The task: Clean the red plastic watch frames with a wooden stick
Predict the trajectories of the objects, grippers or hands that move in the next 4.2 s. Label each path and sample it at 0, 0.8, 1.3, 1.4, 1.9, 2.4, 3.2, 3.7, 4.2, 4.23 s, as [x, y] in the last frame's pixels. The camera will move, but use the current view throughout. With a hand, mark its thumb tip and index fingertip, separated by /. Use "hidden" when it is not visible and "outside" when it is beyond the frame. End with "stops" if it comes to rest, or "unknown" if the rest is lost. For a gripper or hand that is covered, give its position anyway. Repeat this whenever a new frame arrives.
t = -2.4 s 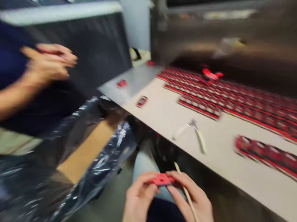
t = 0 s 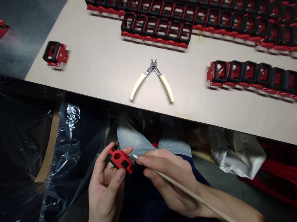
wooden stick: [183, 188] [224, 194] [275, 220] [260, 216] [221, 206] [222, 204] [213, 202] [210, 200] stops
red and black watch frame: [121, 160] [130, 159] [149, 153] [150, 153] [152, 154] [148, 153] stops
left hand: [124, 159]/[113, 144] [136, 159]/[119, 142] [159, 157]/[136, 134] [161, 156]/[137, 135] [162, 156]/[141, 137] [156, 156]/[138, 136] [154, 157]/[137, 137] stops
right hand: [149, 174]/[135, 163] [154, 175]/[150, 173] [176, 176]/[182, 176] [176, 178]/[181, 177] [178, 174]/[173, 176] [176, 175]/[174, 177] [174, 175]/[166, 176] [171, 174]/[164, 176] [169, 172]/[164, 172] [170, 171]/[164, 171]

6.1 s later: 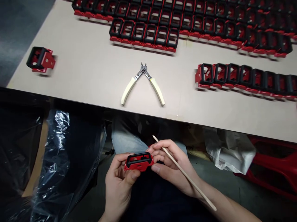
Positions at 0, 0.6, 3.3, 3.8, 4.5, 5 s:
wooden stick: [184, 173] [185, 184] outside [292, 157] [174, 199] [166, 202]
red and black watch frame: [139, 162] [140, 163] outside outside stops
red and black watch frame: [173, 39] [173, 39] [173, 39] [187, 83] [138, 164] [135, 167]
left hand: [139, 169]/[133, 158] [138, 168]/[131, 153] [198, 35]/[185, 36] [204, 83]/[192, 90] [141, 170]/[131, 153] [137, 173]/[128, 157]
right hand: [150, 169]/[154, 150] [156, 173]/[157, 166] outside [256, 139]/[274, 136] [153, 173]/[148, 180] [148, 176]/[142, 181]

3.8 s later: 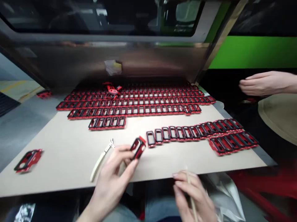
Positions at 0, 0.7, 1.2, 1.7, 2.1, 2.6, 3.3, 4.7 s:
wooden stick: [192, 197] outside outside outside outside outside outside outside
red and black watch frame: [138, 148] outside outside outside outside outside outside outside
left hand: [135, 157]/[135, 158] outside outside outside outside outside outside outside
right hand: [180, 185]/[176, 184] outside outside outside outside outside outside outside

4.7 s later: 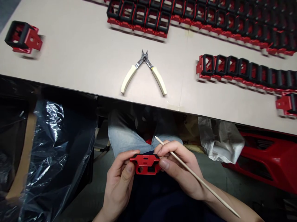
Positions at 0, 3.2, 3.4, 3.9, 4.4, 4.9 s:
wooden stick: [197, 177] hidden hidden [48, 152] [50, 140] [51, 125]
red and black watch frame: [146, 164] [296, 91] stops
left hand: [129, 161]/[134, 153] [27, 113]/[10, 86] [9, 139]/outside outside/[10, 144] [26, 147]/[26, 142] outside
right hand: [160, 162]/[159, 159] [120, 20]/[140, 18] unknown

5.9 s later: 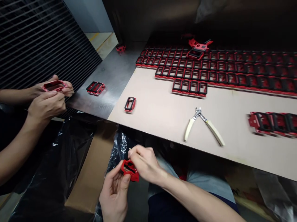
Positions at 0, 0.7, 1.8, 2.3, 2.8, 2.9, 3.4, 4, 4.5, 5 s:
wooden stick: [129, 150] [187, 189] [154, 173] [135, 174] [131, 159] [130, 160] [139, 190] [170, 161] outside outside
left hand: [126, 173]/[118, 165] [154, 188]/[144, 172] [128, 186]/[124, 168] [90, 177]/[97, 163] [94, 177]/[99, 161] [94, 177]/[98, 162] [114, 183]/[113, 169] [136, 175]/[127, 162] [206, 199]/[194, 187] [215, 212]/[198, 187]
right hand: [127, 152]/[128, 161] [169, 165]/[160, 166] [131, 175]/[132, 172] [108, 178]/[97, 177] [108, 169]/[111, 172] [109, 170]/[107, 173] [114, 178]/[117, 178] [156, 148]/[149, 148] [222, 199]/[229, 194] [233, 209]/[236, 198]

